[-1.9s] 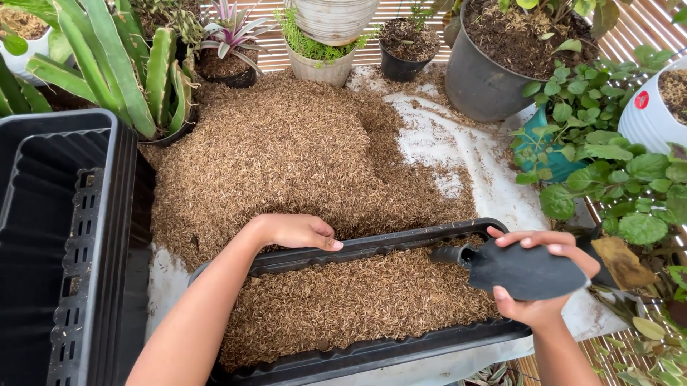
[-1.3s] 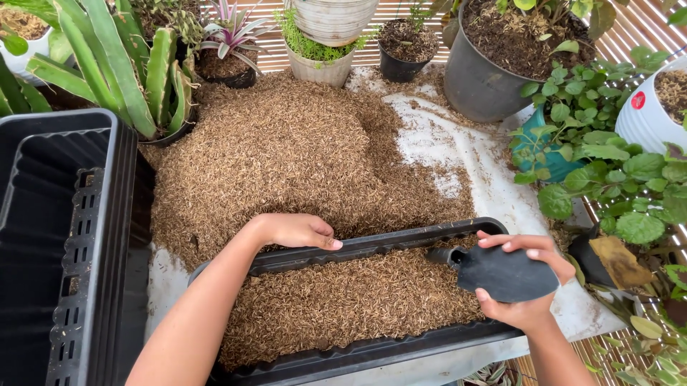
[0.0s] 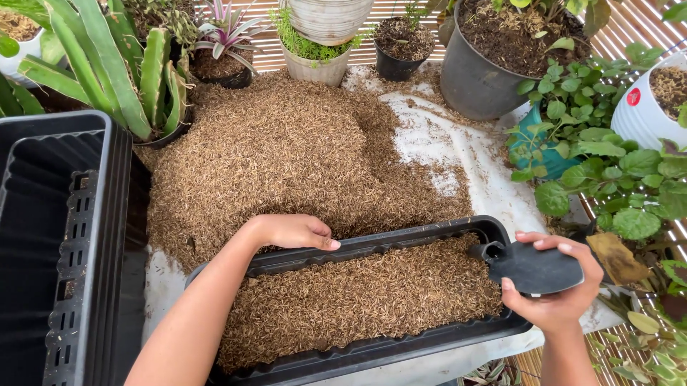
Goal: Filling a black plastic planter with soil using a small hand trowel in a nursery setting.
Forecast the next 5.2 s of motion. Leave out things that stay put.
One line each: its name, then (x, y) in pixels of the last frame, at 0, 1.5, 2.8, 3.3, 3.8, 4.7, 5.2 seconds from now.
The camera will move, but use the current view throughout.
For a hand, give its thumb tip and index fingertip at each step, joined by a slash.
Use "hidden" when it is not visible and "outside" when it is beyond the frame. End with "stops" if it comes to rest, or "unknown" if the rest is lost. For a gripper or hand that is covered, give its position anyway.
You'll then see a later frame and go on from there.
small black hand trowel: (529, 266) (553, 290) (535, 267) (551, 285) (556, 306) (544, 299) (515, 262)
right hand: (506, 282)/(560, 248) (533, 308)/(589, 269) (514, 283)/(577, 256) (533, 300)/(594, 268) (536, 321)/(594, 285) (528, 315)/(573, 272) (500, 279)/(548, 243)

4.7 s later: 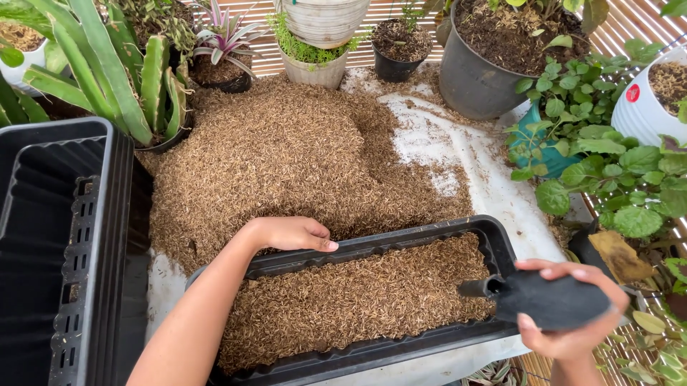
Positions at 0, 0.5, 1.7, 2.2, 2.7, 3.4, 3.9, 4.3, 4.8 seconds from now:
small black hand trowel: (541, 298) (512, 261) (504, 276) (527, 270) (537, 299) (537, 311) (519, 303) (507, 284) (498, 263)
right hand: (526, 315)/(570, 271) (497, 278)/(544, 242) (487, 299)/(537, 257) (508, 287)/(566, 254) (521, 316)/(571, 270) (529, 334)/(566, 283) (508, 323)/(549, 277) (493, 306)/(539, 262) (482, 282)/(528, 243)

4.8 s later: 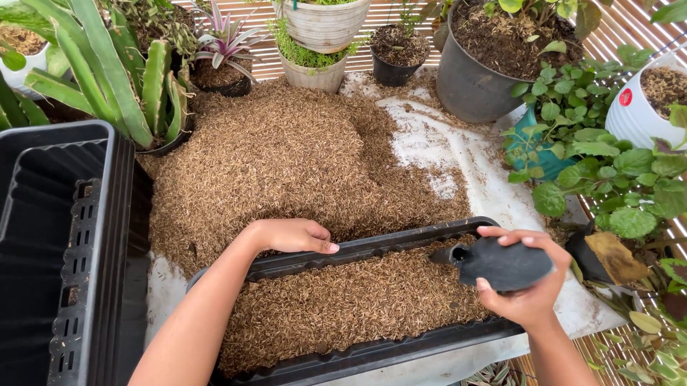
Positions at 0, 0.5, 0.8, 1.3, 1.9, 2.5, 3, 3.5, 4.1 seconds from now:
small black hand trowel: (497, 263) (509, 283) (526, 290) (518, 292) (510, 309) (507, 305) (492, 272) (495, 278) (511, 309)
right hand: (481, 282)/(526, 243) (492, 303)/(537, 259) (514, 310)/(559, 264) (505, 315)/(547, 269) (508, 329)/(531, 277) (503, 327)/(535, 280) (477, 292)/(524, 256) (481, 300)/(525, 261) (504, 329)/(537, 281)

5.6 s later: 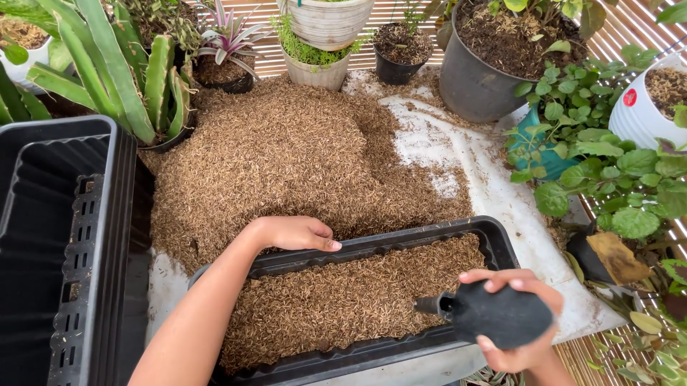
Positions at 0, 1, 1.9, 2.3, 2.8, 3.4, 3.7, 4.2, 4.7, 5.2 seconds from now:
small black hand trowel: (491, 312) (482, 275) (450, 275) (449, 269) (463, 261) (474, 254) (452, 262) (452, 271) (458, 293) (454, 293)
right hand: (485, 336)/(516, 287) (466, 297)/(513, 259) (439, 299)/(472, 258) (441, 292)/(471, 249) (447, 280)/(486, 235) (454, 272)/(497, 228) (437, 285)/(470, 237) (447, 295)/(459, 235) (474, 314)/(457, 256) (465, 317)/(462, 260)

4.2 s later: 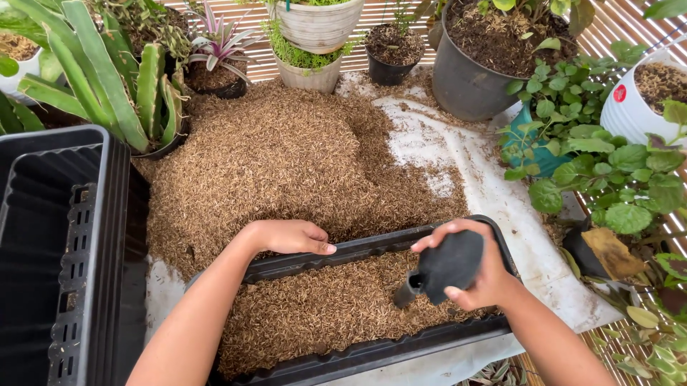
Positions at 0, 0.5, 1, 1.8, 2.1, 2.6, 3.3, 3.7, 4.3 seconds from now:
small black hand trowel: (443, 269) (448, 292) (444, 292) (439, 263) (451, 262) (451, 282) (400, 266) (419, 255) (421, 278)
right hand: (439, 294)/(450, 233) (464, 313)/(447, 255) (456, 316)/(451, 259) (435, 289)/(459, 242) (445, 287)/(471, 238) (453, 306)/(465, 248) (396, 291)/(403, 238) (406, 278)/(429, 228) (420, 305)/(423, 248)

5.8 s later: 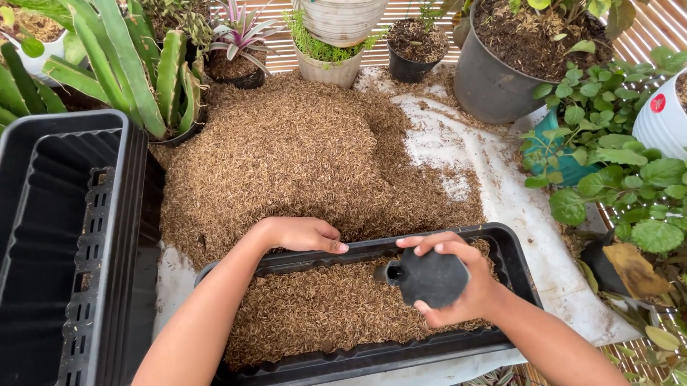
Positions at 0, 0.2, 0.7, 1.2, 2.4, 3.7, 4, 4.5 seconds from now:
small black hand trowel: (426, 277) (429, 272) (431, 283) (442, 304) (423, 292) (392, 284) (391, 296) (393, 321)
right hand: (417, 306)/(437, 250) (420, 299)/(438, 246) (432, 310)/(436, 250) (456, 326)/(437, 266) (420, 322)/(431, 268) (388, 314)/(392, 254) (390, 326)/(388, 263) (399, 355)/(384, 289)

